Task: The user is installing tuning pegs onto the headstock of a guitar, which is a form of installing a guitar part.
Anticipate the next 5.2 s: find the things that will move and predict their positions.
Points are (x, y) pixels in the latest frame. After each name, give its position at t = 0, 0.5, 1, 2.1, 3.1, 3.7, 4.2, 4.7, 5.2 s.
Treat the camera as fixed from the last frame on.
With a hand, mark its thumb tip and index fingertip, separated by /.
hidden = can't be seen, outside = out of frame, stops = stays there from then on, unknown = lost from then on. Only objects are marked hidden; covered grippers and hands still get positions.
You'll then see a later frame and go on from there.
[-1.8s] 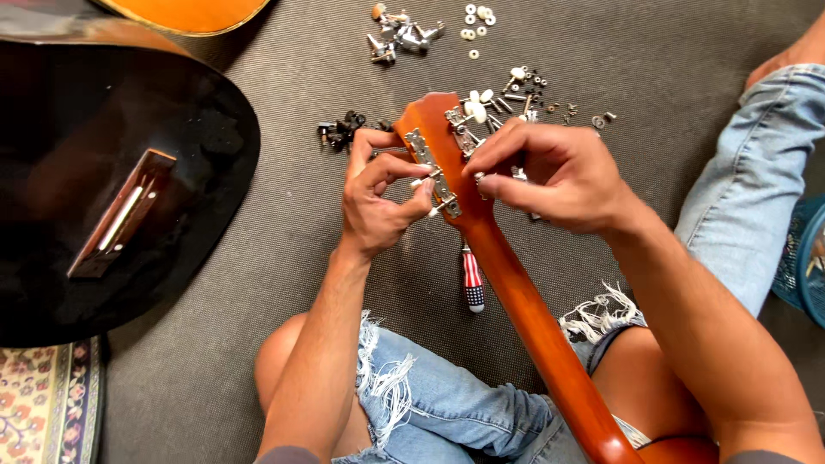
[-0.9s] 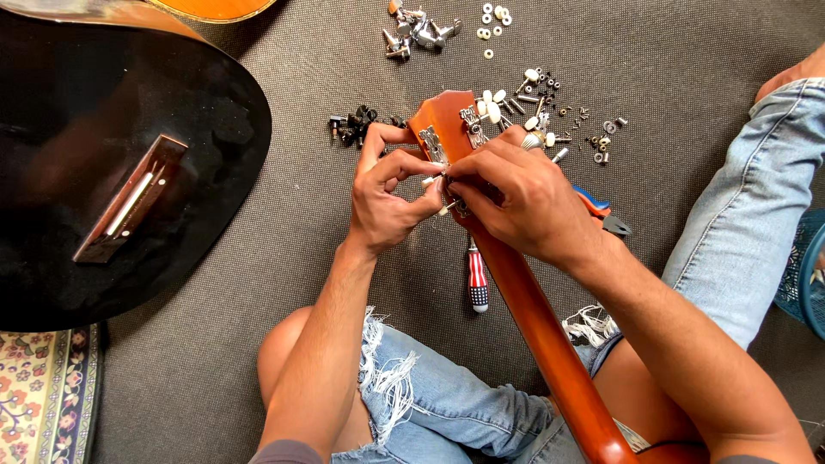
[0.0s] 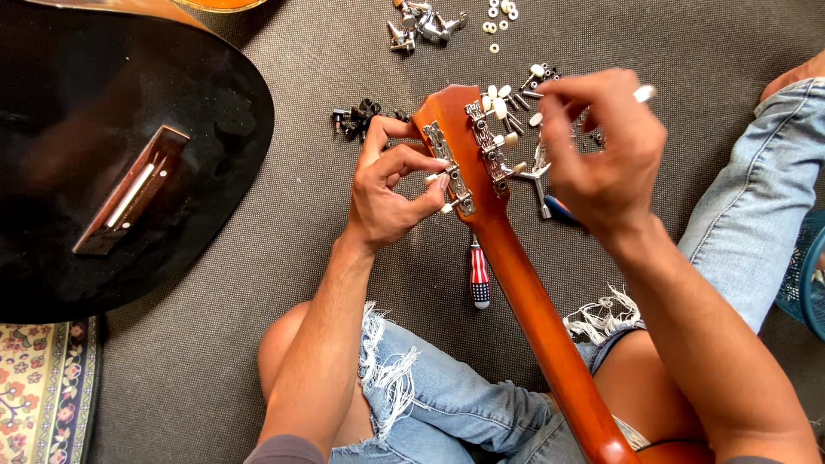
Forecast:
orange-brown acoustic guitar: (525, 291) (523, 290) (524, 294) (543, 300) stops
right hand: (553, 95)/(543, 92) (465, 196)/(466, 170) (473, 188)/(473, 166) (551, 170)/(553, 166) (552, 158)/(554, 149) (551, 135)/(549, 128) (518, 141)/(525, 135) (531, 124)/(533, 120) (558, 116)/(561, 112)

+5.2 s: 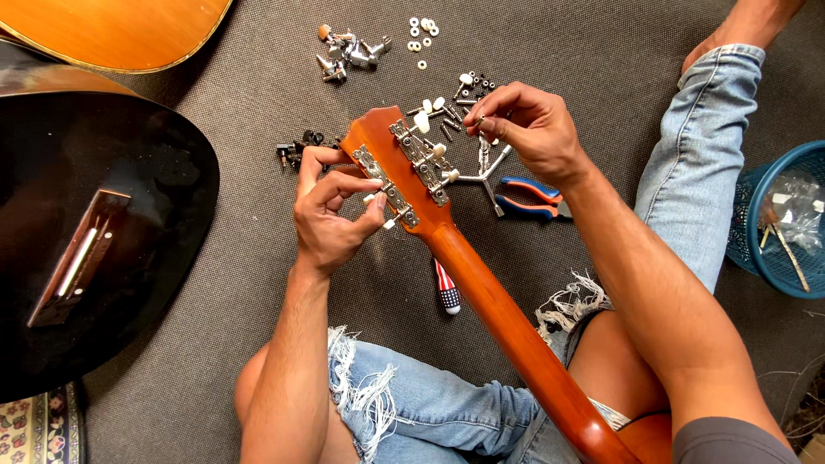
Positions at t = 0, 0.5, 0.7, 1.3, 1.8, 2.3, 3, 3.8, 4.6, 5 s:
tuning peg with white button: (374, 196) (374, 196) (374, 196) (373, 195) (373, 196) (377, 196) (375, 197) (374, 195) (373, 196) (358, 209)
left hand: (383, 196)/(375, 184) (381, 196)/(375, 186) (380, 195)/(375, 185) (381, 194)/(374, 185) (380, 194)/(373, 185) (384, 197)/(378, 188) (382, 195)/(377, 184) (381, 194)/(374, 185) (381, 195)/(374, 185) (367, 205)/(361, 200)
right hand: (478, 123)/(480, 119) (473, 150)/(473, 142) (459, 142)/(465, 138) (470, 118)/(470, 118) (454, 143)/(459, 140) (506, 94)/(501, 89) (476, 113)/(482, 116) (461, 122)/(464, 121) (527, 84)/(533, 86) (503, 122)/(506, 116)

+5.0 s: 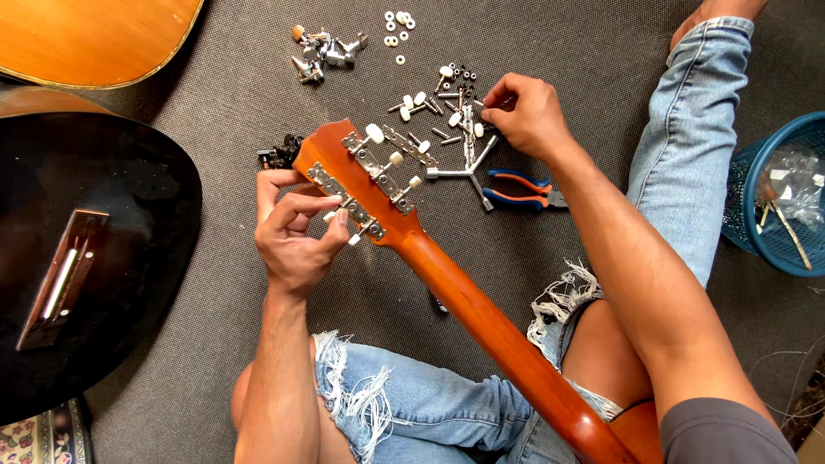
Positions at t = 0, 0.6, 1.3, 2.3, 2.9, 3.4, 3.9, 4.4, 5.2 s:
orange-brown acoustic guitar: (474, 307) (464, 307) (463, 305) (442, 296) (451, 299) stops
metal tuner string post: hidden hidden hidden (426, 69) (392, 118) (412, 100) (438, 91) hidden hidden
right hand: (483, 113)/(486, 107) (460, 107)/(462, 106) (450, 109)/(458, 96) (434, 57)/(444, 56) (389, 132)/(399, 94) (417, 104)/(414, 78) (447, 87)/(431, 72) (401, 187)/(397, 176) (371, 215)/(371, 203)

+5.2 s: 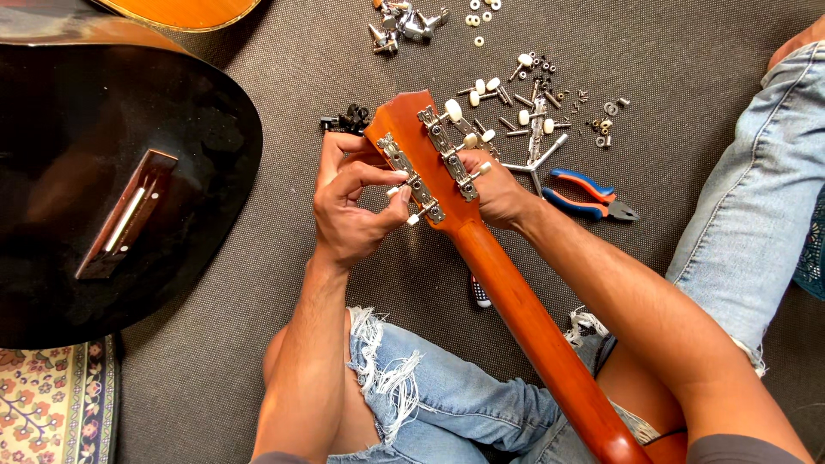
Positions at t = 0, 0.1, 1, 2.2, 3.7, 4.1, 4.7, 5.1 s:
tuning peg with white button: (398, 188) (399, 188) (401, 188) (414, 182) (420, 184) (415, 186) (412, 185) (408, 186)
small metal tuner gear: hidden hidden (439, 190) hidden hidden hidden (424, 190) (416, 188)
left hand: (407, 186)/(400, 174) (409, 186)/(401, 173) (410, 189)/(402, 176) (420, 185)/(417, 170) (429, 188)/(424, 173) (425, 191)/(420, 175) (422, 188)/(416, 170) (416, 189)/(410, 171)
right hand: (433, 198)/(433, 185) (431, 199)/(430, 186) (436, 193)/(435, 182) (482, 161)/(466, 139) (532, 301)/(521, 297) (556, 206)/(552, 195) (436, 191)/(428, 189) (425, 190)/(419, 189)

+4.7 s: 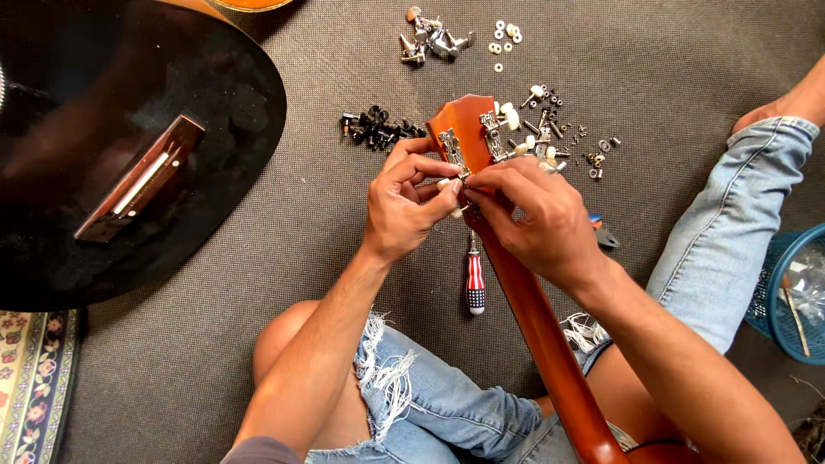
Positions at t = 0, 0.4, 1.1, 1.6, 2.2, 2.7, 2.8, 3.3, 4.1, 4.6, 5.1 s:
right hand: (475, 188)/(470, 185) (466, 186)/(463, 183) (469, 182)/(464, 183) (474, 185)/(468, 184) (475, 185)/(472, 185) (475, 187)/(479, 184) (474, 188)/(478, 184) (480, 182)/(478, 186) (480, 188)/(474, 189) (485, 190)/(473, 184) (593, 184)/(589, 165)

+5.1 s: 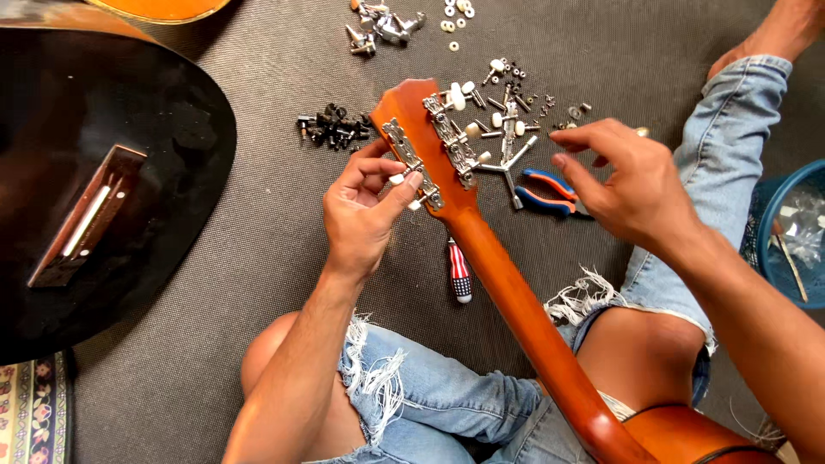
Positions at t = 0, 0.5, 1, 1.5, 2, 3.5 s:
orange-brown acoustic guitar: (516, 290) (525, 290) (512, 284) (513, 292) (519, 288) (499, 280)
right hand: (560, 160)/(555, 140) (514, 206)/(508, 198) (451, 281)/(445, 267) (457, 285)/(446, 272) (568, 94)/(565, 92) (432, 175)/(430, 168)

